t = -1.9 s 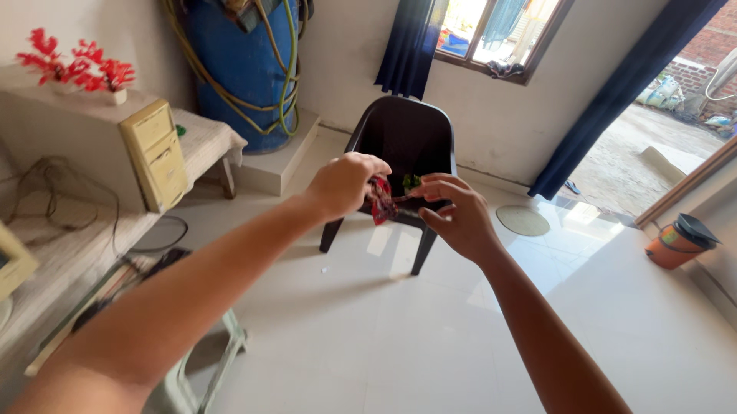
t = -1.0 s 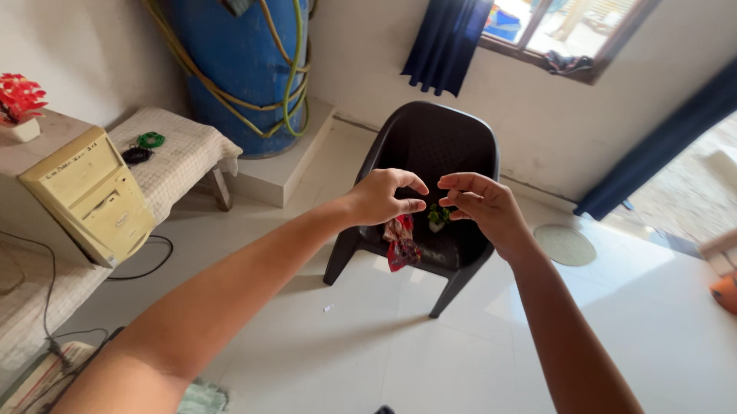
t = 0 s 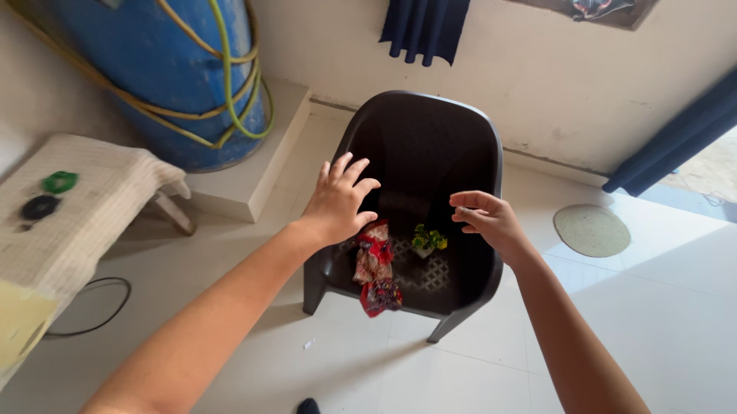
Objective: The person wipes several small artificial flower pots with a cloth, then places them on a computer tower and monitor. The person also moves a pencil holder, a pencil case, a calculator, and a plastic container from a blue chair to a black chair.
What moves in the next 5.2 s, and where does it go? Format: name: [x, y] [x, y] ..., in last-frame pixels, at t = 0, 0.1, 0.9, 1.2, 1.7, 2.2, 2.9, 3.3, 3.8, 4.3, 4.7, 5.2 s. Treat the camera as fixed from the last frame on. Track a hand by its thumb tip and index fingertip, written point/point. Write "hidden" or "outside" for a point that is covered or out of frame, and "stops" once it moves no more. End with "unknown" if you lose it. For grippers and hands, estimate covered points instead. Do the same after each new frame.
yellow artificial flowers in white pot: [427, 241] [427, 241] [422, 246] [397, 221] [360, 204] [298, 219] [330, 170] [366, 209] outside hidden hidden hidden
red patterned cloth: [377, 268] [377, 268] [377, 268] [377, 268] [377, 268] [362, 282] [373, 198] [416, 323] outside hidden hidden hidden
left hand: [374, 218]/[374, 185] [371, 206]/[371, 173] [355, 212]/[356, 185] [356, 238]/[352, 209] [359, 219]/[344, 201] [313, 227]/[302, 229] [355, 190]/[348, 196] [387, 253]/[392, 234] outside unknown
right hand: [457, 207]/[453, 197] [459, 212]/[456, 202] [423, 255]/[423, 246] [406, 225]/[403, 224] [390, 195]/[383, 195] [361, 289]/[353, 270] [383, 222]/[375, 187] [456, 269]/[440, 221] outside unknown

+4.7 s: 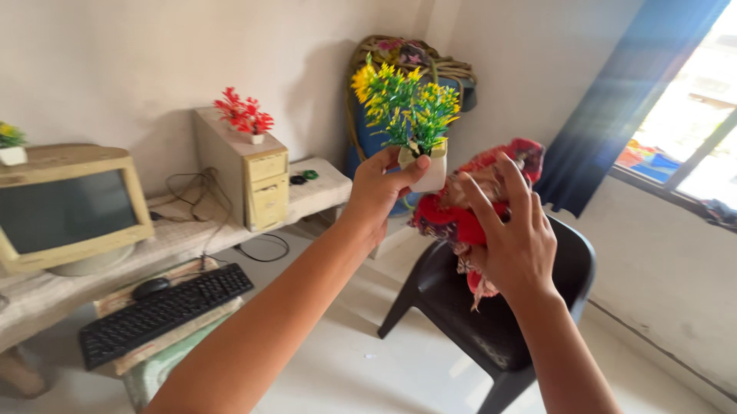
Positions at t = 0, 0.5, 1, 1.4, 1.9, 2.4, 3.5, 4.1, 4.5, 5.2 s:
yellow artificial flowers in white pot: [415, 124] [334, 76] [292, 81] [290, 77] [302, 92] [308, 108] [300, 127] [295, 147] [293, 157] [293, 146]
red patterned cloth: [474, 213] [325, 162] [251, 156] [240, 121] [270, 163] [245, 158] [277, 150] [260, 141] [346, 174] [284, 126]
left hand: [425, 161]/[420, 157] [343, 120]/[344, 108] [289, 107]/[322, 106] [308, 114]/[314, 110] [301, 133]/[318, 134] [334, 156]/[328, 163] [311, 154]/[325, 152] [282, 169]/[257, 72] [256, 140]/[267, 67] [263, 161]/[240, 51]
right hand: [471, 245]/[466, 181] [379, 205]/[355, 123] [357, 197]/[320, 127] [372, 171]/[352, 124] [364, 168]/[363, 136] [360, 189]/[339, 145] [377, 217]/[361, 168] [362, 204]/[351, 175] [430, 205]/[407, 174] [383, 195]/[378, 158]

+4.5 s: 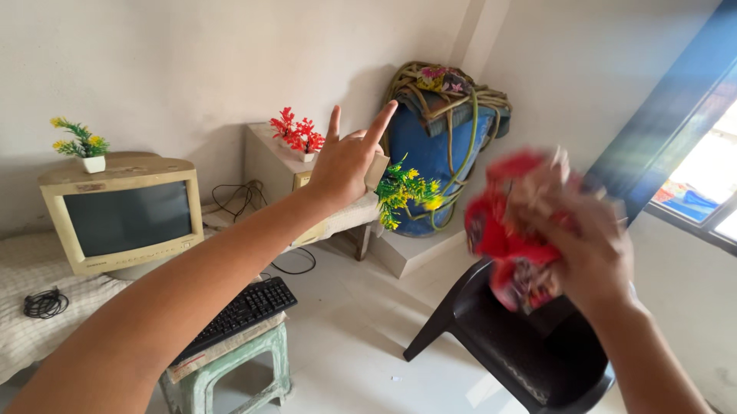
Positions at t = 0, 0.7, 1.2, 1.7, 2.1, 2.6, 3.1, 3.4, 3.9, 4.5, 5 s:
yellow artificial flowers in white pot: [398, 187] [404, 178] [392, 145] [400, 146] [399, 137] [392, 158] [392, 172] [379, 153] [301, 160] [221, 148] [141, 192]
red patterned cloth: [524, 224] [504, 187] [497, 199] [509, 209] [505, 170] [531, 185] [489, 249] [523, 154] [382, 204] [262, 190] [276, 283]
left hand: [358, 167]/[389, 103] [369, 190]/[370, 89] [367, 183]/[335, 98] [372, 171]/[363, 139] [383, 155]/[370, 144] [361, 196]/[357, 140] [349, 211]/[354, 136] [351, 194]/[330, 115] [274, 183]/[244, 104] [222, 173]/[229, 179] [151, 207]/[154, 210]
right hand: [542, 244]/[526, 213] [508, 233]/[515, 201] [511, 224]/[501, 194] [527, 221]/[512, 195] [505, 199]/[497, 182] [562, 187]/[548, 160] [505, 239]/[487, 217] [528, 195]/[529, 180] [402, 220]/[388, 199] [279, 224]/[258, 202] [279, 272]/[265, 264]

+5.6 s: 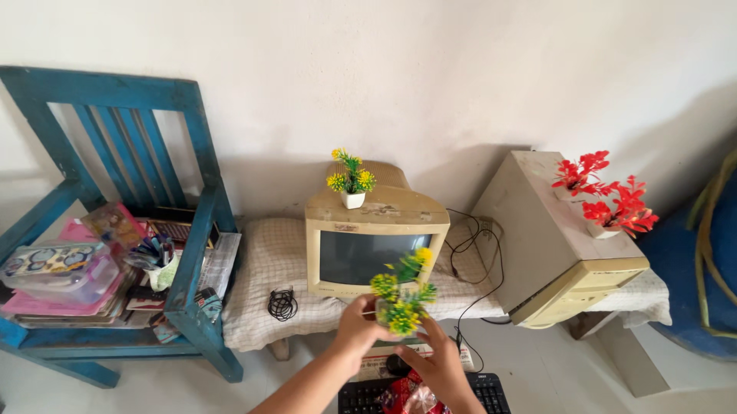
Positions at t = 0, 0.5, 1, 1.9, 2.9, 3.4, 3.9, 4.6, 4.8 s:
yellow artificial flowers in white pot: [401, 301] [444, 249] [430, 206] [377, 185] stops
pink princess pencil pouch: [113, 225] [113, 225] [113, 225] [113, 225] [113, 225] [113, 225] [113, 225] [163, 278] [171, 285]
left hand: [400, 335]/[387, 306] [390, 262]/[383, 226] [321, 207]/[321, 184] [306, 240]/[307, 221] [17, 252]/[2, 220] outside [2, 251]/[8, 227] [147, 271]/[171, 249] [160, 268]/[179, 255]
right hand: [398, 347]/[415, 309] [424, 275]/[437, 259] [427, 237]/[437, 223] [445, 316]/[467, 287] [204, 324]/[208, 288] [88, 264]/[90, 233] [94, 272]/[96, 244] [105, 312]/[124, 283] [114, 320]/[131, 290]

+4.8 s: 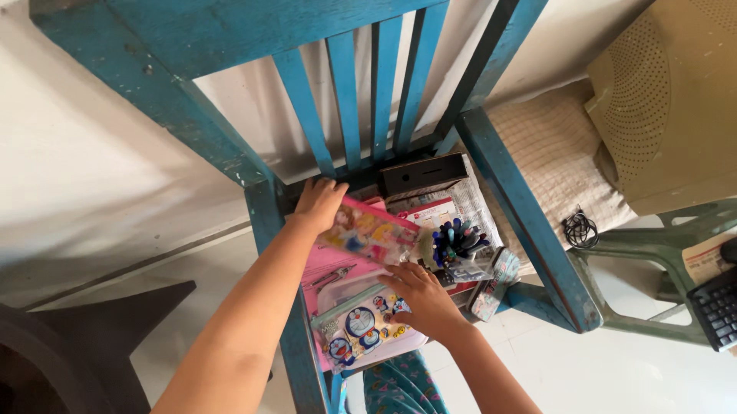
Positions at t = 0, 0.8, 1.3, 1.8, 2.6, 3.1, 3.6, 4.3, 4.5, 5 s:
pink princess pencil pouch: [368, 233] outside hidden hidden hidden hidden outside outside outside outside
Doraemon pencil pouch: [364, 322] [445, 386] hidden hidden hidden outside outside outside outside outside
left hand: [327, 213]/[343, 187] [360, 292]/[350, 280] unknown
right hand: [392, 322]/[380, 276] [519, 390]/[547, 386] outside outside outside outside outside outside outside outside

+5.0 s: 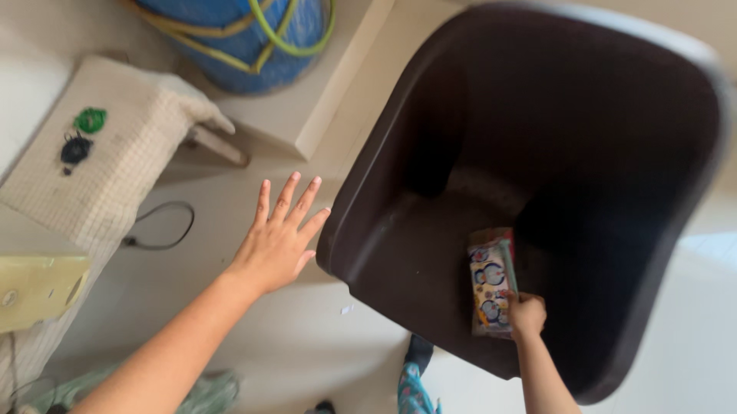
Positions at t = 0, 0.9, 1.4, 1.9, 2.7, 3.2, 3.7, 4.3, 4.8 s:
pink princess pencil pouch: [495, 239] [467, 252] hidden hidden hidden hidden hidden hidden hidden
Doraemon pencil pouch: [492, 285] [512, 270] [512, 270] [512, 270] [512, 270] hidden hidden hidden hidden
left hand: [313, 254]/[329, 208] [286, 313]/[282, 275] outside outside unknown
right hand: [509, 291]/[511, 295] [358, 329]/[349, 322] outside unknown

